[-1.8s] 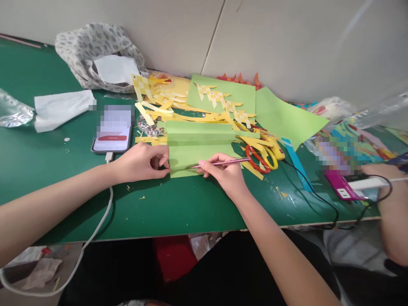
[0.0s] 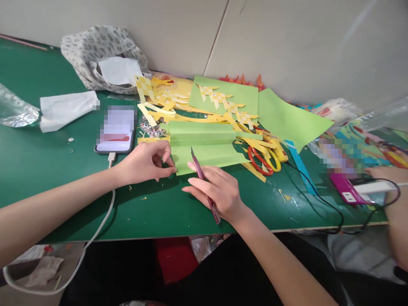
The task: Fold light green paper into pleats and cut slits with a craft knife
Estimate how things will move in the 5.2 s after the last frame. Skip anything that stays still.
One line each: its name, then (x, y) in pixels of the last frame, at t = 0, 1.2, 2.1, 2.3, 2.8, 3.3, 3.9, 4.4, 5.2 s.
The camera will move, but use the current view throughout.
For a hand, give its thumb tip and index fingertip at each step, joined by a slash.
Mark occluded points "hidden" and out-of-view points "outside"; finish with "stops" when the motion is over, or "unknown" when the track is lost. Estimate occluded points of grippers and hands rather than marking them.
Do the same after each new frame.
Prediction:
pleated light green paper sheet: (205, 147) (206, 155) (194, 149) (194, 150) (189, 154) stops
pink craft knife: (205, 185) (217, 184) (216, 187) (232, 172) (217, 172) (216, 167) stops
left hand: (175, 172)/(162, 162) (170, 162)/(160, 160) (178, 175)/(182, 160) (178, 175)/(182, 161) (175, 172)/(179, 165) (171, 165)/(178, 162) (175, 169)/(178, 163) stops
right hand: (191, 189)/(187, 186) (209, 177)/(206, 181) (201, 180)/(202, 180) (224, 156)/(207, 158) (201, 172)/(198, 167) (192, 163)/(203, 170) stops

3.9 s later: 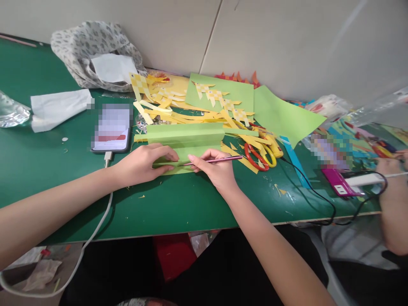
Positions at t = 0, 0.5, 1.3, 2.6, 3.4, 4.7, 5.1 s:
pink craft knife: (212, 161) (215, 162) (212, 163) (223, 161) (232, 156) (234, 153) (235, 152)
right hand: (189, 157)/(198, 164) (192, 157)/(201, 165) (190, 159)/(199, 166) (197, 157)/(208, 163) (206, 153)/(217, 159) stops

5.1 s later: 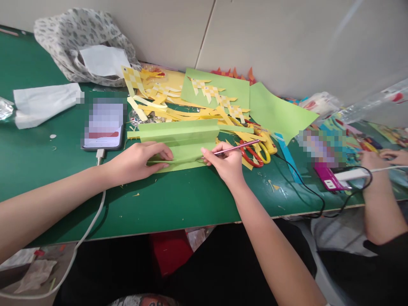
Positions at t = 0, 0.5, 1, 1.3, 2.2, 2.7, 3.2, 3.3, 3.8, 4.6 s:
pink craft knife: (230, 149) (234, 148) (234, 148) (233, 148) (237, 146) (236, 147) (241, 144) (239, 146) (241, 145) (242, 144)
right hand: (202, 149)/(212, 156) (206, 148)/(216, 155) (207, 149)/(216, 155) (206, 149)/(216, 155) (211, 149)/(221, 153) (211, 148)/(221, 154) (215, 148)/(223, 152) (212, 148)/(220, 153) (214, 148)/(222, 153) (216, 147)/(224, 151)

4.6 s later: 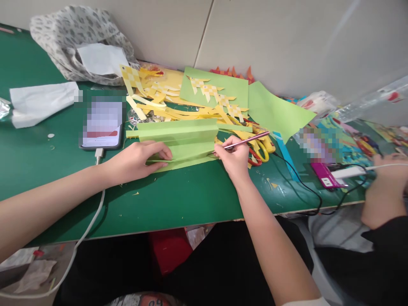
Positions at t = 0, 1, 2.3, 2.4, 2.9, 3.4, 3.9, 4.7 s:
pink craft knife: (240, 143) (246, 140) (195, 183) (192, 184) (195, 192) (218, 190) (215, 196) (236, 183)
left hand: (166, 163)/(168, 159) (166, 163)/(168, 159) (168, 162)/(170, 157) (168, 161)/(169, 157) (165, 158)/(168, 155) (166, 162)/(168, 157) (190, 165)/(187, 160) (197, 166)/(193, 160)
right hand: (215, 146)/(223, 151) (219, 143)/(227, 148) (179, 170)/(179, 176) (179, 169)/(178, 178) (185, 174)/(181, 182) (206, 177)/(202, 182) (204, 180)/(201, 186) (212, 170)/(216, 166)

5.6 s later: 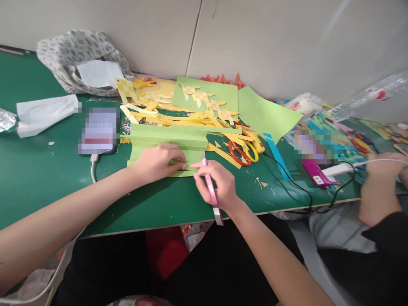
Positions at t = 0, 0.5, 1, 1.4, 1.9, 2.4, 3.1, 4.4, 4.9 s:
pink craft knife: (212, 190) (227, 180) (239, 167) (226, 162) (222, 162) (222, 162) (223, 162) (239, 166) (236, 165)
right hand: (200, 175)/(197, 178) (209, 165)/(209, 163) (224, 147)/(208, 156) (204, 154)/(211, 163) (204, 155)/(212, 164) (204, 155)/(212, 164) (205, 157)/(213, 165) (217, 158)/(224, 166) (214, 158)/(221, 166)

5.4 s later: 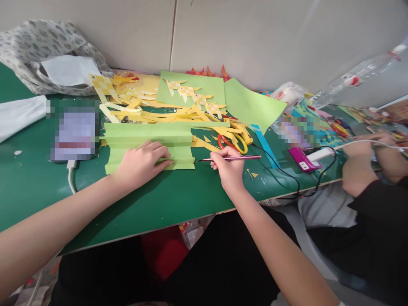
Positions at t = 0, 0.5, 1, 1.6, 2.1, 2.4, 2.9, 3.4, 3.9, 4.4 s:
pleated light green paper sheet: (149, 147) (147, 148) (145, 145) (145, 145) (139, 130) (162, 113) (138, 77) (169, 137) (182, 136) (181, 143)
pink craft knife: (231, 159) (212, 186) (192, 182) (191, 188) (200, 177) (212, 162) (216, 159) (235, 145) (239, 143) (237, 147)
narrow light green paper strip: hidden hidden hidden hidden (170, 151) (170, 140) (160, 161) (160, 161) hidden hidden
left hand: (171, 161)/(165, 160) (169, 159)/(163, 159) (165, 150)/(161, 153) (166, 153)/(163, 156) (156, 135)/(154, 137) (143, 115)/(139, 119) (144, 112)/(136, 97) (173, 168)/(180, 157) (138, 145)/(149, 138) (152, 157)/(138, 163)
right hand: (212, 154)/(217, 161) (191, 175)/(183, 161) (173, 180)/(175, 173) (175, 179)/(175, 179) (185, 165)/(188, 165) (203, 144)/(202, 148) (187, 151)/(206, 146) (212, 135)/(231, 129) (218, 140)/(231, 130) (226, 131)/(236, 128)

